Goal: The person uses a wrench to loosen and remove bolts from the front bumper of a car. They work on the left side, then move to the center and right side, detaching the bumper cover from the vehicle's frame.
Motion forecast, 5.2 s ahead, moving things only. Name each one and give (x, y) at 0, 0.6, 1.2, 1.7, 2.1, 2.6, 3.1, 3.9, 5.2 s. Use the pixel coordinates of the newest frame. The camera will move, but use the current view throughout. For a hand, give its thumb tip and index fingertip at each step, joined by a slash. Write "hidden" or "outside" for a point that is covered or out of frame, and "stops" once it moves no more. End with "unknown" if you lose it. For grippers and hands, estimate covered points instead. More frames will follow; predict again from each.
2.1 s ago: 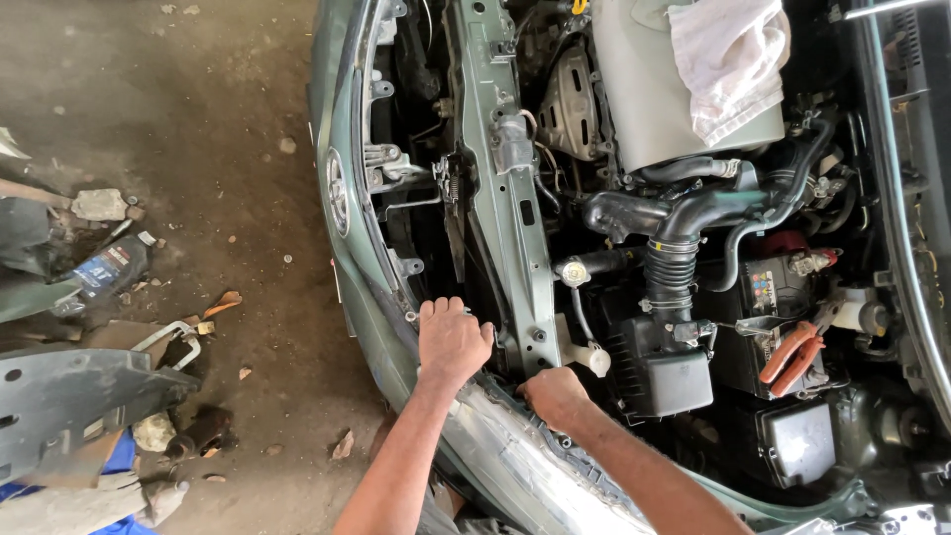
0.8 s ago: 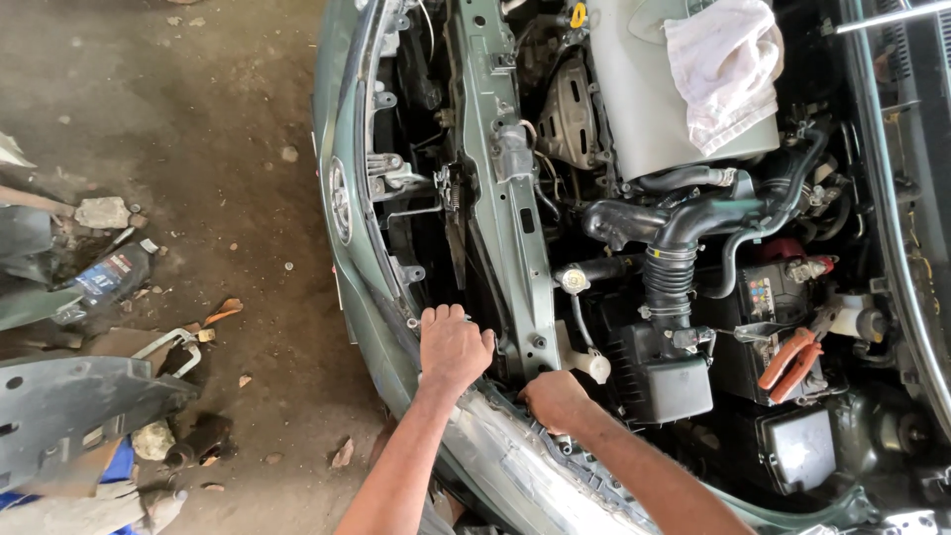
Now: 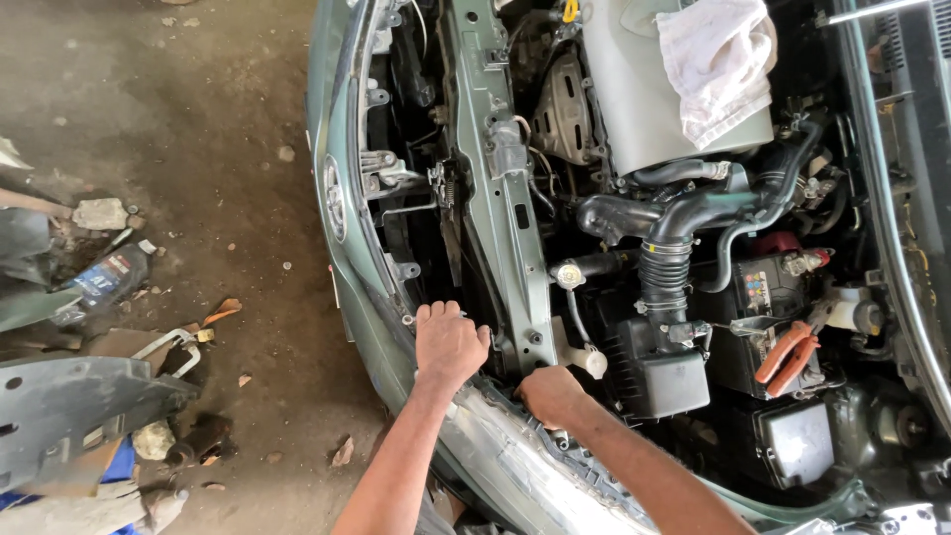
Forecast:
small silver wrench: (435, 317) (435, 317) (441, 317) (598, 380) (598, 423) (559, 421) (561, 420) (592, 428) (553, 396)
left hand: (486, 328)/(463, 334) (484, 327)/(462, 337) (493, 333)/(474, 336) (586, 378)/(578, 386) (528, 380)/(523, 380) (526, 379)/(516, 383) (531, 376)/(534, 366) (526, 385)/(515, 384) (524, 391)/(516, 389)
right hand: (534, 403)/(520, 402) (535, 402)/(522, 402) (537, 406)/(525, 395) (599, 393)/(605, 391) (599, 424)/(602, 432) (561, 435)/(564, 434) (562, 439)/(567, 430) (594, 436)/(598, 435) (556, 403)/(560, 407)

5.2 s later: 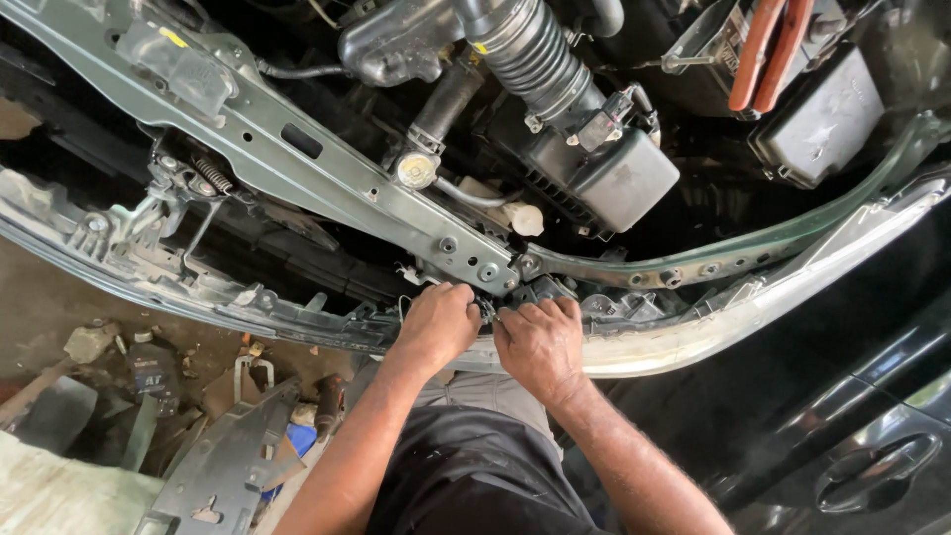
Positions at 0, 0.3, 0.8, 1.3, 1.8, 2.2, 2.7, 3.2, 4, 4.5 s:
small silver wrench: (490, 315) (498, 313) (521, 321) (515, 254) (518, 316) (507, 310) (494, 313) (509, 319) (498, 302) (447, 285)
left hand: (471, 308)/(464, 306) (485, 314)/(481, 300) (485, 312)/(483, 288) (516, 258)/(524, 254) (471, 337)/(482, 293) (471, 341)/(470, 302) (482, 346)/(471, 317) (483, 342)/(475, 299) (495, 347)/(470, 319) (471, 296)/(455, 284)
right hand: (497, 321)/(503, 321) (506, 324)/(511, 319) (525, 328)/(529, 317) (538, 301)/(542, 280) (532, 327)/(541, 329) (515, 323)/(527, 327) (494, 322)/(508, 330) (520, 335)/(523, 312) (500, 303)/(511, 301) (458, 283)/(475, 277)

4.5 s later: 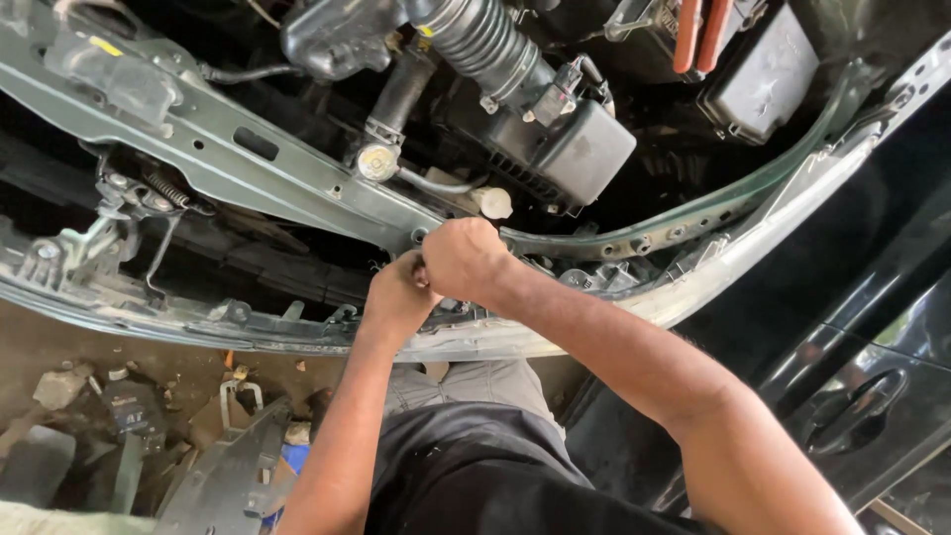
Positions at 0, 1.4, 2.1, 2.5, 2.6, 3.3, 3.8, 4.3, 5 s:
small silver wrench: (423, 276) (443, 278) (475, 292) (476, 294) (482, 287) (452, 280) (457, 279) (448, 280) (479, 291)
left hand: (448, 285)/(432, 274) (445, 272)/(437, 273) (507, 305)/(496, 301) (492, 300)/(481, 298) (479, 291)/(471, 287) (437, 277)/(437, 269) (447, 275)/(446, 267) (438, 275)/(433, 271) (508, 301)/(499, 297)
right hand: (434, 273)/(450, 265) (629, 247)/(639, 242) (625, 243)/(640, 247) stops

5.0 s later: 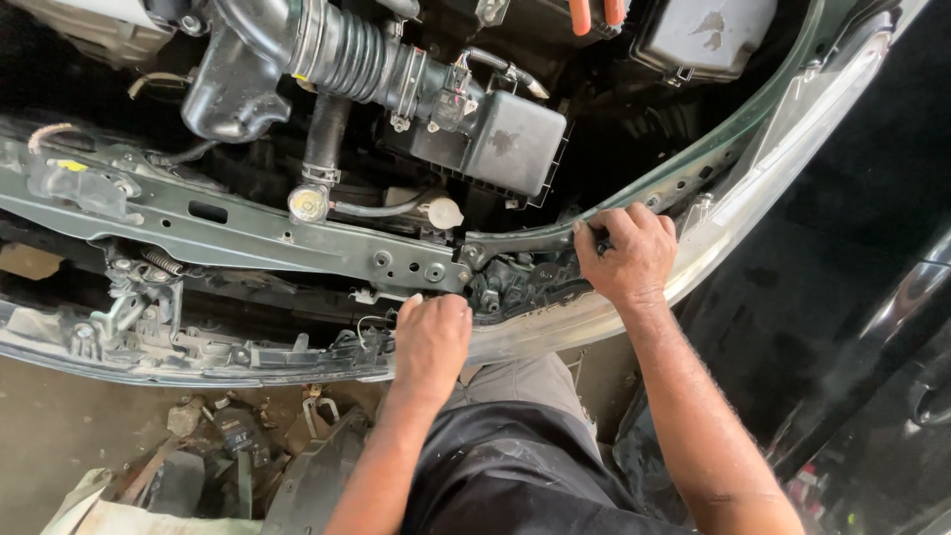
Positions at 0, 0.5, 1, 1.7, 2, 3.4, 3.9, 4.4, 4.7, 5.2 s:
small silver wrench: (437, 303) (413, 296) (412, 294) (410, 296) (417, 295) (425, 300) (415, 297) stops
left hand: (468, 308)/(459, 306) (408, 298)/(406, 291) (397, 296)/(403, 290) (395, 298)/(399, 290) (404, 297)/(407, 290) (432, 310)/(438, 298) (404, 300)/(406, 291) (406, 298)/(410, 291) (425, 307)/(426, 296) (418, 313)/(424, 302)

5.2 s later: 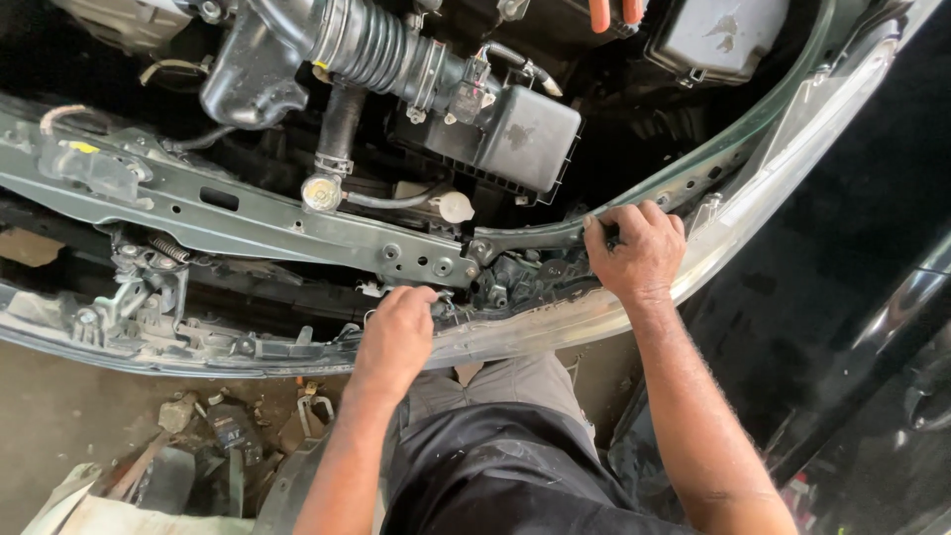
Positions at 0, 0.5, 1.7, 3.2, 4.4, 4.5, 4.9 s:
left hand: (427, 306)/(433, 295) (403, 290)/(411, 283) (407, 289)/(416, 285) (410, 295)/(418, 288) (413, 296)/(420, 286) (417, 296)/(423, 285) (435, 295)/(436, 283)

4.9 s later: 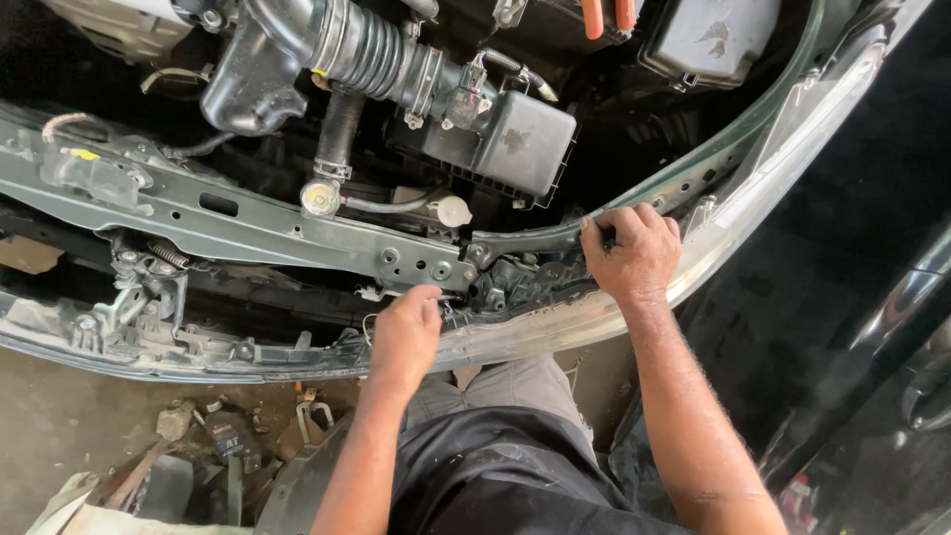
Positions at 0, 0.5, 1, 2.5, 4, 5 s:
small silver wrench: (431, 299) (422, 294) (420, 293) (434, 297) (442, 301) (391, 288)
left hand: (434, 299)/(435, 287) (404, 292)/(412, 286) (401, 293)/(409, 286) (439, 301)/(430, 290) (424, 311)/(437, 295) (418, 289)/(416, 299)
right hand: (586, 221)/(604, 228) (587, 221)/(605, 227) (588, 222)/(606, 229) (569, 233)/(584, 229) (443, 310)/(452, 301) (385, 290)/(398, 283)

